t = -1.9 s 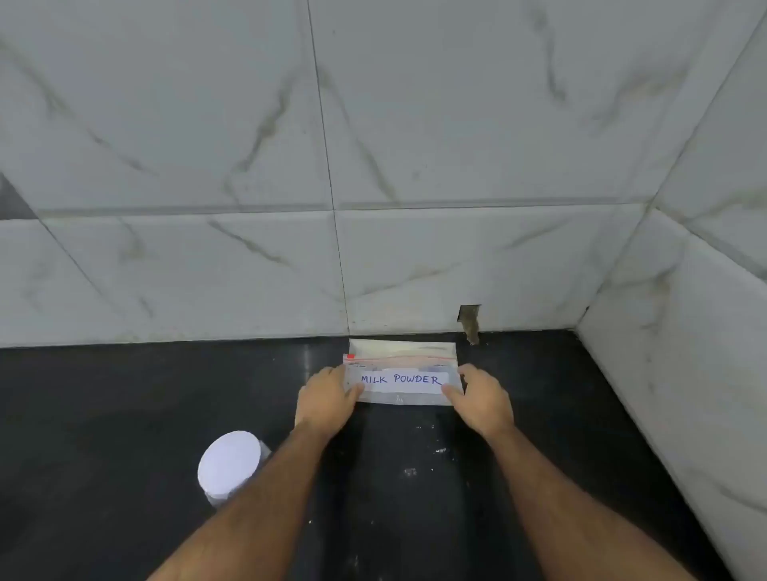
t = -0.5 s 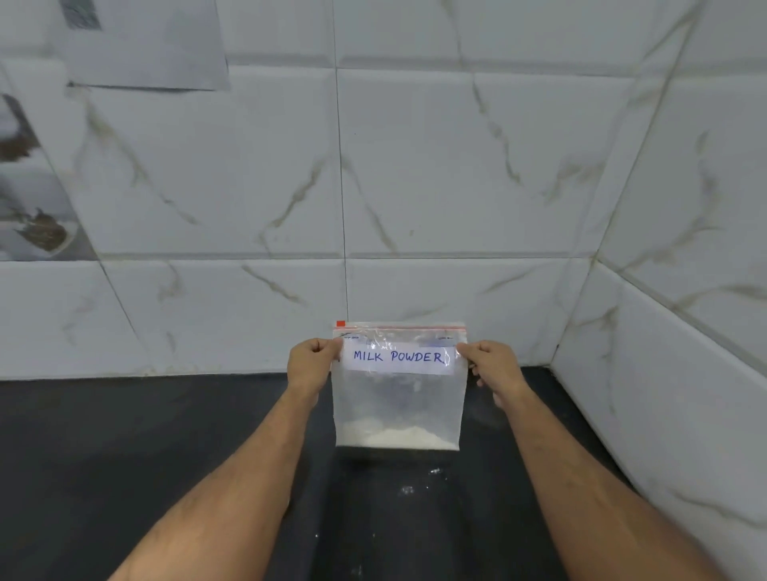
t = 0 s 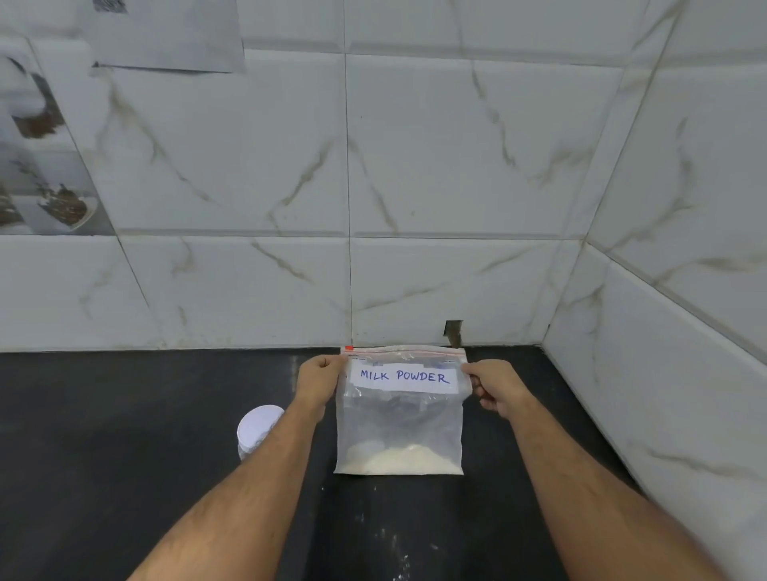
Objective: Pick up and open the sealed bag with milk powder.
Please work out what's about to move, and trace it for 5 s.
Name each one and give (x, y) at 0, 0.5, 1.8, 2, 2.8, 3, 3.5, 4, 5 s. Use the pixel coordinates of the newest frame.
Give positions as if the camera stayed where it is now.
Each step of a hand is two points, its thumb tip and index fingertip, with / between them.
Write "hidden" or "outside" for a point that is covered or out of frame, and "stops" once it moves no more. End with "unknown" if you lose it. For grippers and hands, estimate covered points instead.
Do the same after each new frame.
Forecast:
clear zip bag labeled milk powder: (401, 412) (397, 408) (395, 414) (397, 413) (405, 410) (402, 408) (399, 402) (393, 378) (393, 395)
left hand: (346, 357)/(348, 371) (344, 338)/(347, 353) (338, 342)/(337, 353) (340, 339)/(339, 350) (335, 335)/(335, 347) (332, 334)/(332, 346) (327, 332)/(326, 344) (334, 297)/(319, 303) (355, 343)/(342, 357)
right hand: (465, 371)/(466, 380) (418, 323)/(421, 316) (366, 338)/(366, 345) (378, 336)/(377, 342) (424, 339)/(425, 346) (438, 340)/(441, 347) (469, 344)/(473, 353) (458, 328)/(456, 336) (441, 339)/(440, 344)

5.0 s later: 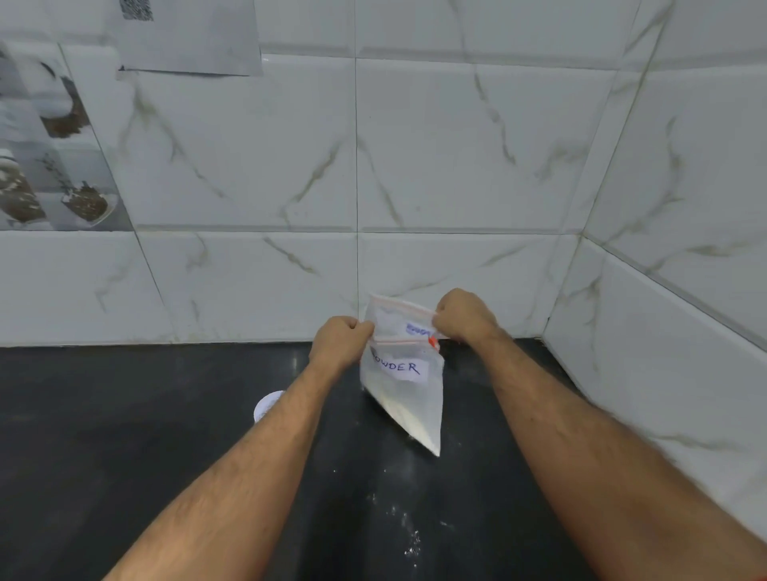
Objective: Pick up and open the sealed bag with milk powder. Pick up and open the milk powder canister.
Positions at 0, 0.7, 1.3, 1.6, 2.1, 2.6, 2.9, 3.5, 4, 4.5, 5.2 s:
clear zip bag labeled milk powder: (405, 374) (436, 383) (445, 389) (430, 397) (378, 439) (395, 432) (396, 442) stops
clear labeled canister: (273, 432) (273, 432) (273, 432) (273, 432) (273, 432) (252, 439) (251, 437) (233, 418) (237, 426) (235, 433) (250, 446)
round white canister lid: (267, 405) (267, 405) (267, 405) (267, 405) (267, 405) (280, 410) (273, 398) (265, 376) (275, 379) (287, 382) (284, 396)
left hand: (366, 330)/(355, 341) (401, 344)/(396, 355) (415, 343)/(397, 354) (410, 335)/(390, 354) (336, 375)/(338, 369) (286, 441)/(292, 388) (281, 414)/(281, 376) (290, 364)/(303, 365) (307, 369)/(319, 368) (317, 355)/(313, 375) (287, 421)/(297, 358)
right hand: (447, 326)/(447, 329) (477, 351)/(469, 354) (471, 347)/(470, 348) (443, 313)/(468, 305) (360, 357)/(358, 345) (322, 423)/(319, 404) (286, 436)/(313, 406) (266, 419)/(282, 415) (255, 424)/(291, 397) (255, 436)/(306, 390) (266, 449)/(317, 392)

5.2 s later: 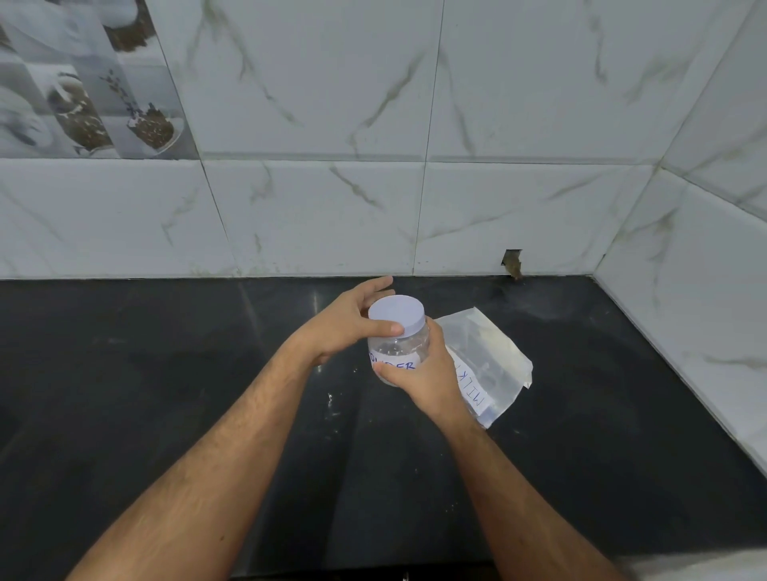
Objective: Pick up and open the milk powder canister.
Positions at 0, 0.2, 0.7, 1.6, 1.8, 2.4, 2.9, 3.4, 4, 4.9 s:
clear labeled canister: (399, 350) (408, 348) (399, 349) (392, 346) (396, 344) (391, 347) (386, 348) (385, 354) (390, 350) (382, 370)
round white canister lid: (397, 314) (408, 312) (398, 316) (392, 313) (394, 311) (393, 313) (391, 314) (387, 322) (316, 353) (307, 395)
left hand: (401, 336)/(392, 283) (385, 330)/(375, 287) (399, 339)/(381, 284) (401, 335)/(381, 272) (406, 334)/(384, 276) (408, 334)/(395, 277) (405, 335)/(402, 287) (398, 346)/(393, 301) (312, 328)/(325, 345) (299, 387)/(281, 390)
right hand: (373, 363)/(412, 314) (380, 361)/(422, 315) (370, 360)/(414, 316) (364, 362)/(405, 316) (369, 361)/(408, 317) (366, 365)/(400, 321) (365, 371)/(396, 323) (363, 379)/(394, 330) (372, 382)/(398, 339) (362, 400)/(392, 352)

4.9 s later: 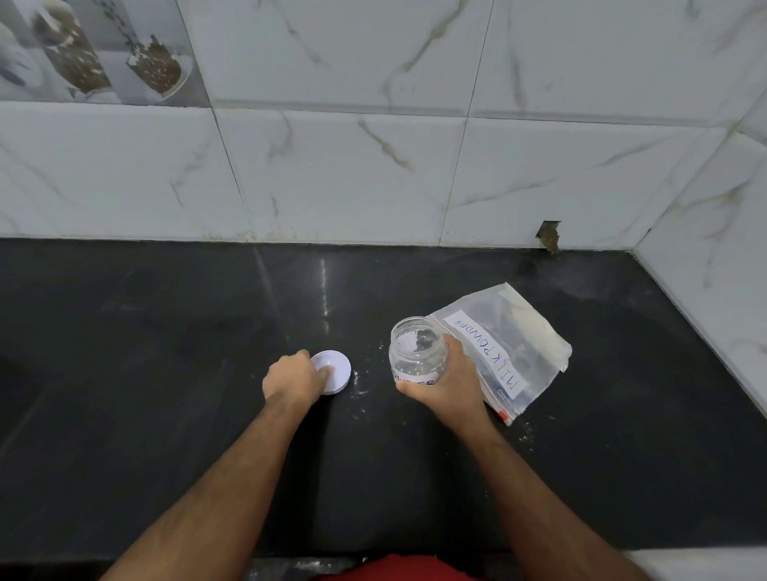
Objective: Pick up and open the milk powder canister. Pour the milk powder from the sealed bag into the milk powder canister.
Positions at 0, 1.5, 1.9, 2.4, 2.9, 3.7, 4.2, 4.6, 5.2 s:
clear zip bag labeled milk powder: (505, 347) (507, 337) (501, 332) (507, 308) (532, 295) (524, 308) (528, 321) (529, 329) (525, 328)
clear labeled canister: (418, 353) (388, 348) stops
left hand: (324, 364)/(304, 365) (456, 333)/(460, 330) (444, 369)/(442, 364) (500, 294)/(486, 310) (538, 242)/(538, 242) (560, 272)/(513, 219) (565, 306)/(532, 241) (551, 305)/(529, 245) (531, 285)/(523, 296)
right hand: (395, 383)/(426, 332) (480, 347)/(484, 337) (474, 356)/(482, 338) (534, 289)/(530, 292) (605, 239)/(590, 242) (599, 260)/(579, 248) (587, 257)/(578, 258) (567, 273)/(589, 268) (578, 256)/(576, 263)

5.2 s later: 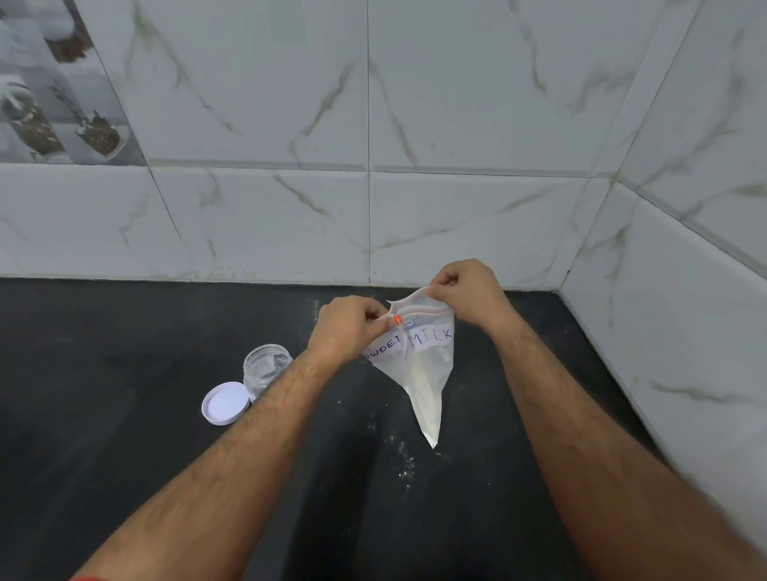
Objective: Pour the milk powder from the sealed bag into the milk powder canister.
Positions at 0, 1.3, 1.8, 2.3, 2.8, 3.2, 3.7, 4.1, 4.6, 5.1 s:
clear zip bag labeled milk powder: (418, 362) (423, 291) (406, 284) (374, 275) (367, 294) (374, 292) (371, 300) (387, 293) (421, 262) (431, 258)
left hand: (392, 317)/(387, 327) (380, 229)/(372, 246) (341, 230)/(352, 231) (347, 223)/(340, 226) (313, 250)/(318, 241) (312, 253)/(318, 246) (310, 257)/(317, 253) (326, 244)/(326, 261) (405, 191)/(394, 214) (418, 192)/(417, 209)
right hand: (434, 290)/(433, 296) (510, 319)/(445, 307) (485, 279)/(462, 272) (429, 309)/(425, 311) (436, 296)/(437, 299) (443, 283)/(443, 288) (437, 283)/(433, 290) (458, 279)/(453, 281) (445, 322)/(432, 329) (463, 327)/(402, 317)

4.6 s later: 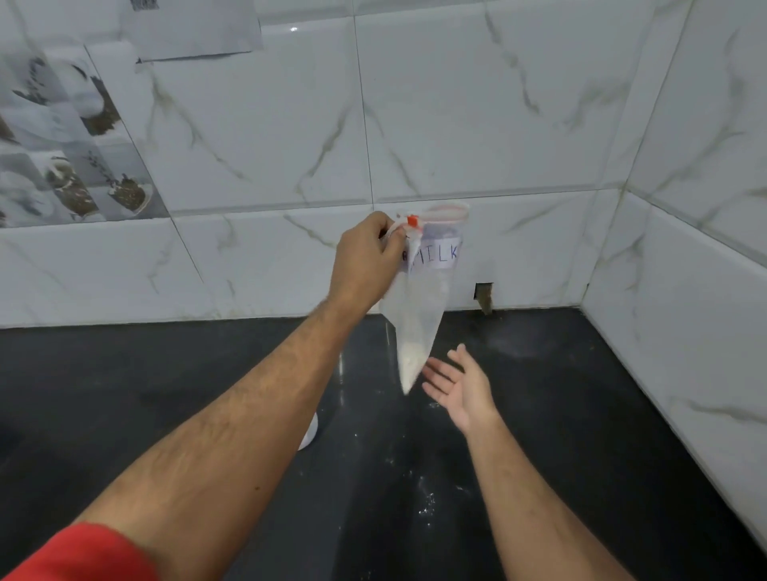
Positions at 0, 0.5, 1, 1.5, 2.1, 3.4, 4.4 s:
clear zip bag labeled milk powder: (421, 294) (431, 289) (370, 296) (319, 321) (310, 336) (282, 343) (272, 343)
left hand: (399, 226)/(391, 249) (413, 225)/(413, 242) (328, 282)/(310, 296) (257, 336)/(250, 347) (255, 361)/(244, 366) (266, 397)/(258, 399) (271, 405)/(273, 398)
right hand: (456, 348)/(445, 356) (473, 354)/(413, 345) (462, 319)/(417, 302) (398, 298)/(383, 301) (381, 306)/(385, 306) (308, 278)/(316, 276) (270, 270)/(302, 281)

